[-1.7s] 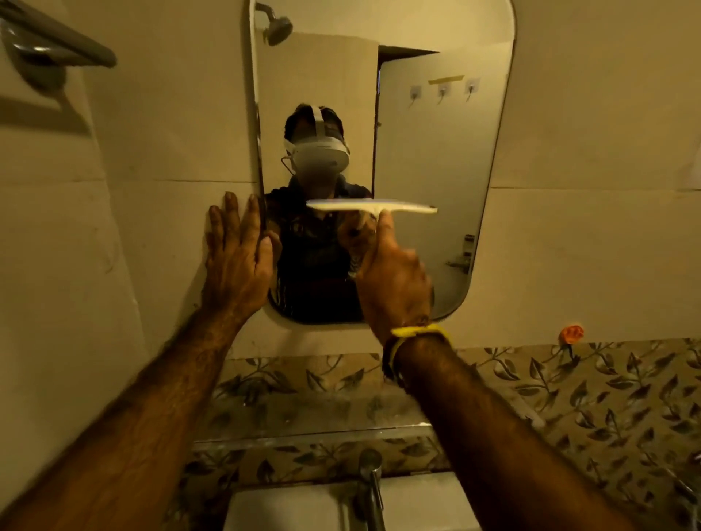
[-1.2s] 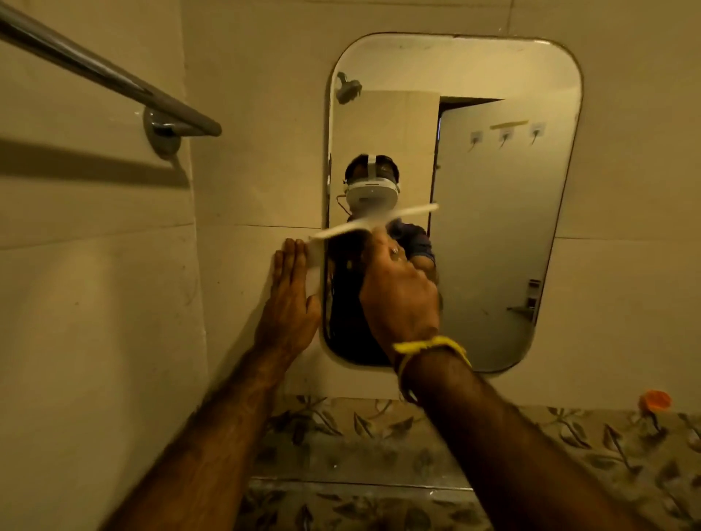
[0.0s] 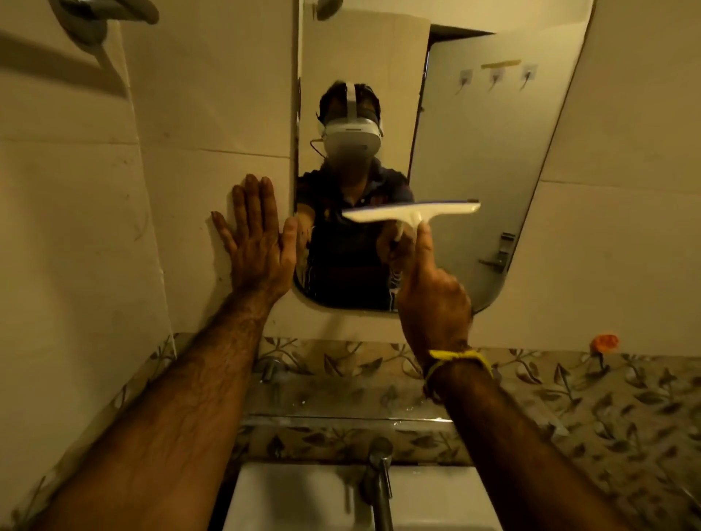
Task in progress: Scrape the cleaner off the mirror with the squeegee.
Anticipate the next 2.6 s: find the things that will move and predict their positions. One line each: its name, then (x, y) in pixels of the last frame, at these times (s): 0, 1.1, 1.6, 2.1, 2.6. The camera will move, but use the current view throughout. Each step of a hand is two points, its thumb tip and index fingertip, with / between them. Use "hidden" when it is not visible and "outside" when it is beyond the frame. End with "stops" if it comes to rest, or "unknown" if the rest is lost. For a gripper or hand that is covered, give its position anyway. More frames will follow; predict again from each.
white squeegee with blue blade: (415, 220) (488, 255) (421, 240) (329, 162) (344, 239)
left hand: (291, 220)/(262, 184) (305, 224)/(262, 197) (303, 225)/(263, 200) (278, 230)/(249, 201) (289, 232)/(251, 204)
right hand: (417, 261)/(431, 218) (483, 276)/(501, 253) (415, 273)/(441, 235) (327, 202)/(334, 158) (353, 294)/(351, 247)

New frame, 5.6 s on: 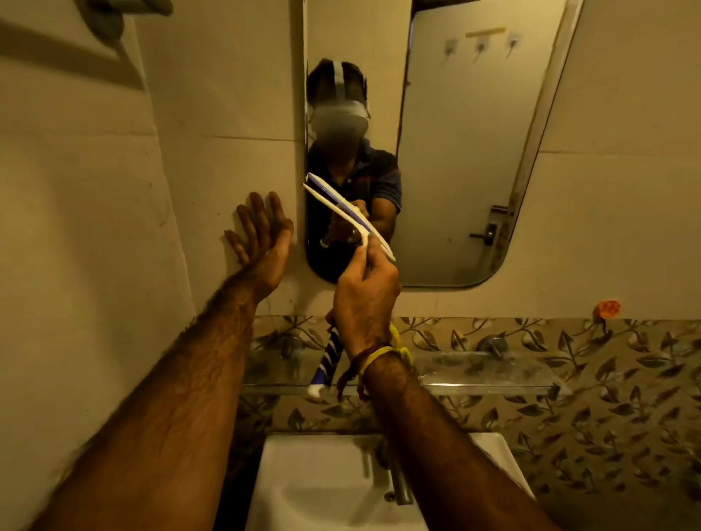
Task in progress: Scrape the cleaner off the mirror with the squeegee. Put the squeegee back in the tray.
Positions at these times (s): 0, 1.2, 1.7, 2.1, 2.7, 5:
white squeegee with blue blade: (363, 234) (384, 101) (443, 92) (433, 194) (422, 310) hidden
right hand: (363, 247)/(371, 229) (386, 139)/(398, 89) (440, 129)/(457, 88) unknown

